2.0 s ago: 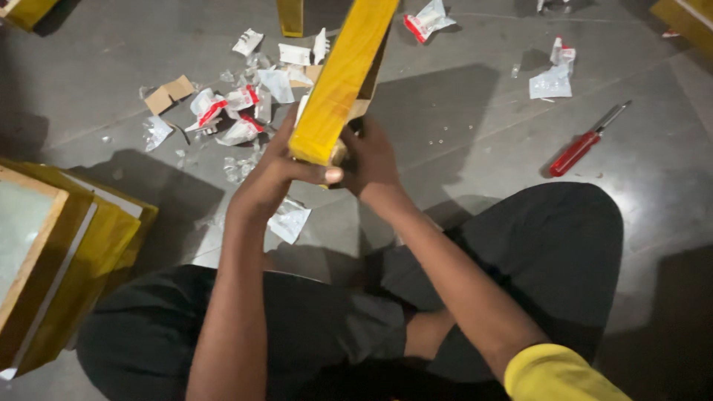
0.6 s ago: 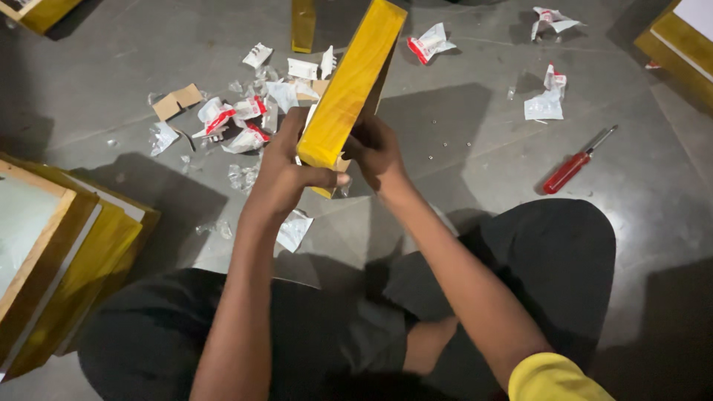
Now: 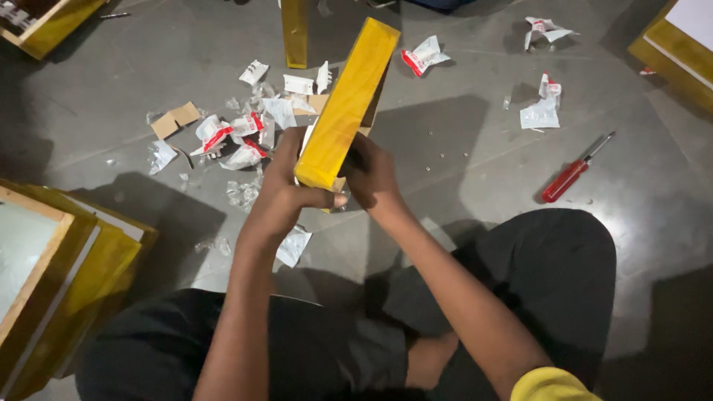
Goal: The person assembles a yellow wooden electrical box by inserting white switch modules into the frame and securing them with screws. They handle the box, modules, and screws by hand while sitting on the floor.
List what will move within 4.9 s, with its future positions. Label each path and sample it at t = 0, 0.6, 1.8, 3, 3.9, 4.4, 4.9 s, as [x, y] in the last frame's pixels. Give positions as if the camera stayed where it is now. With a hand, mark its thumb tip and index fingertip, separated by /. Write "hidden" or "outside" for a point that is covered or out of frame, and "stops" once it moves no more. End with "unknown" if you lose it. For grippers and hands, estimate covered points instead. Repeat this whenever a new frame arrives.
left hand: [336, 200]/[324, 136] [336, 202]/[322, 137] [337, 204]/[325, 133] [336, 201]/[326, 131] [339, 199]/[315, 118] [347, 192]/[327, 137] [335, 206]/[323, 159]
right hand: [341, 155]/[341, 137] [338, 153]/[338, 138] [340, 156]/[343, 137] [357, 166]/[350, 135] [398, 151]/[389, 117] [407, 152]/[398, 129] [488, 126]/[482, 108]

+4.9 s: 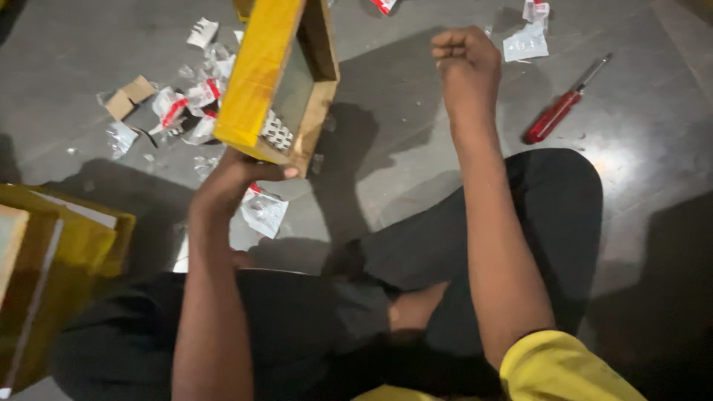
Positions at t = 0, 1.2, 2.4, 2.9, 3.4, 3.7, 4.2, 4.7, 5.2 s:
yellow wooden electrical box: [281, 76] [270, 100] [272, 94] [260, 95] [271, 89] [261, 86] [283, 96] [288, 93] [318, 89]
left hand: [290, 175]/[276, 126] [307, 167]/[280, 134] [293, 146]/[246, 117] [275, 144]/[218, 111] [282, 142]/[205, 110] [262, 130]/[205, 97] [266, 142]/[230, 110] [282, 148]/[229, 91] [289, 142]/[245, 95]
right hand: [448, 67]/[439, 48] [442, 49]/[439, 56] [416, 106]/[414, 99] [402, 127]/[405, 115] [402, 131]/[406, 113] [403, 136]/[406, 122] [409, 118]/[408, 106] [341, 93]/[339, 85] [289, 122]/[290, 108]

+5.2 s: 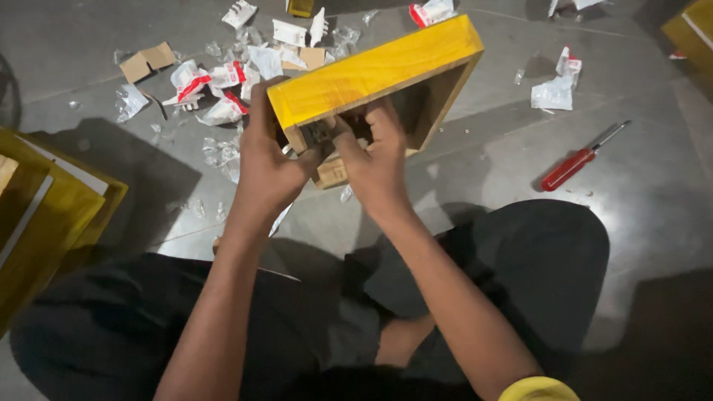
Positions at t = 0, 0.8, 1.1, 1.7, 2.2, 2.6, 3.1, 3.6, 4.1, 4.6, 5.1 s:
yellow wooden electrical box: [373, 95] [385, 99] [397, 100] [386, 84] [390, 83] stops
left hand: [327, 143]/[293, 83] [318, 146]/[301, 89] [328, 145]/[308, 93] [346, 165]/[309, 113] [350, 167]/[317, 120] stops
right hand: [333, 123]/[338, 108] [331, 134]/[334, 113] [335, 132]/[342, 108] [359, 138]/[353, 114] [376, 150]/[351, 135] stops

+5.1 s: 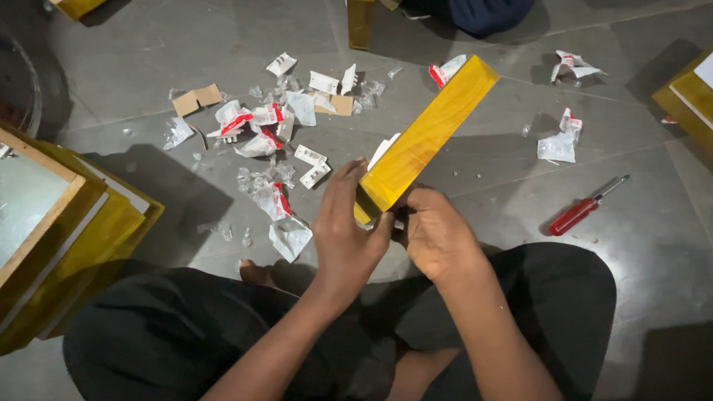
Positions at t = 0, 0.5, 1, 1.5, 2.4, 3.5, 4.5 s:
yellow wooden electrical box: [426, 137] [427, 139] [425, 136] [426, 135] [424, 128] [416, 134] [401, 138]
left hand: [387, 211]/[364, 167] [387, 213]/[365, 168] [386, 210]/[362, 165] [386, 207]/[363, 164] [385, 201]/[357, 157] [382, 191]/[352, 156] [369, 177]/[345, 140]
right hand: [401, 191]/[383, 182] [401, 190]/[383, 180] [400, 187]/[383, 174] [405, 195]/[385, 171] [403, 197]/[387, 170] [463, 162]/[456, 164] [458, 173]/[462, 162]

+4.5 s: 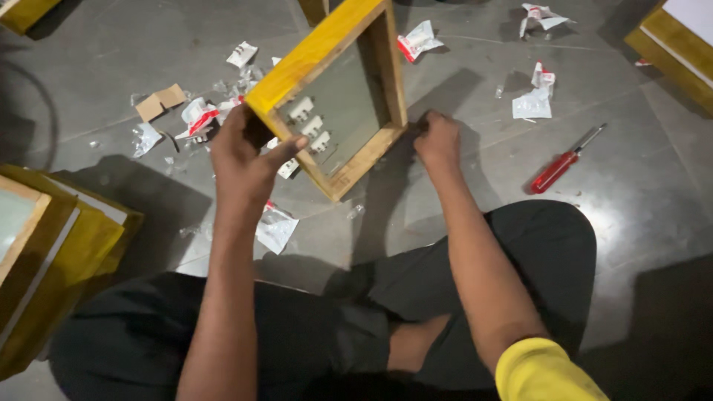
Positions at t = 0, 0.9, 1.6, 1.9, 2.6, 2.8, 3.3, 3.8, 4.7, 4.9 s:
left hand: [305, 140]/[277, 106] [294, 149]/[256, 120] [306, 171]/[262, 132] [310, 172]/[265, 136] [320, 180]/[271, 139] [319, 180]/[273, 137] [308, 169]/[267, 133] stops
right hand: [425, 133]/[426, 121] [363, 138]/[370, 134] [309, 156]/[300, 154] [311, 153]/[308, 159] [322, 153]/[310, 158] [323, 160]/[315, 157] [325, 169]/[314, 160] [326, 166]/[317, 158] [324, 164]/[312, 155] [323, 163]/[314, 152]

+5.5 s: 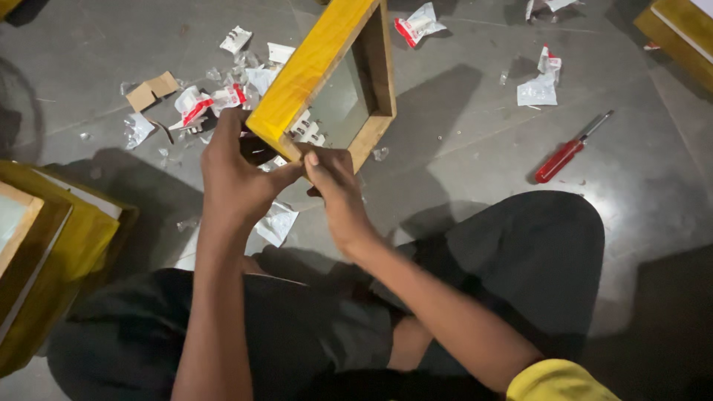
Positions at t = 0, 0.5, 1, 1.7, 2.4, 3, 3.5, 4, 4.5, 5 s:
yellow wooden electrical box: [328, 85] [317, 89] [334, 92] [351, 71] [321, 79] [336, 92] [347, 89] [354, 93] stops
left hand: [306, 160]/[264, 130] [294, 169]/[246, 106] [314, 164]/[256, 99] [321, 172]/[283, 113] [317, 162]/[282, 120] [308, 169]/[282, 109] [313, 170]/[291, 115] [316, 173]/[289, 118] [310, 179]/[275, 120] [311, 174]/[279, 122]
right hand: [317, 158]/[306, 155] [422, 128]/[433, 113] [436, 147]/[448, 142] [357, 145]/[351, 144] [345, 154]/[347, 132] [325, 157]/[343, 138] [321, 152]/[341, 136] [328, 158]/[335, 138] [329, 147]/[327, 137] [339, 159]/[346, 138]

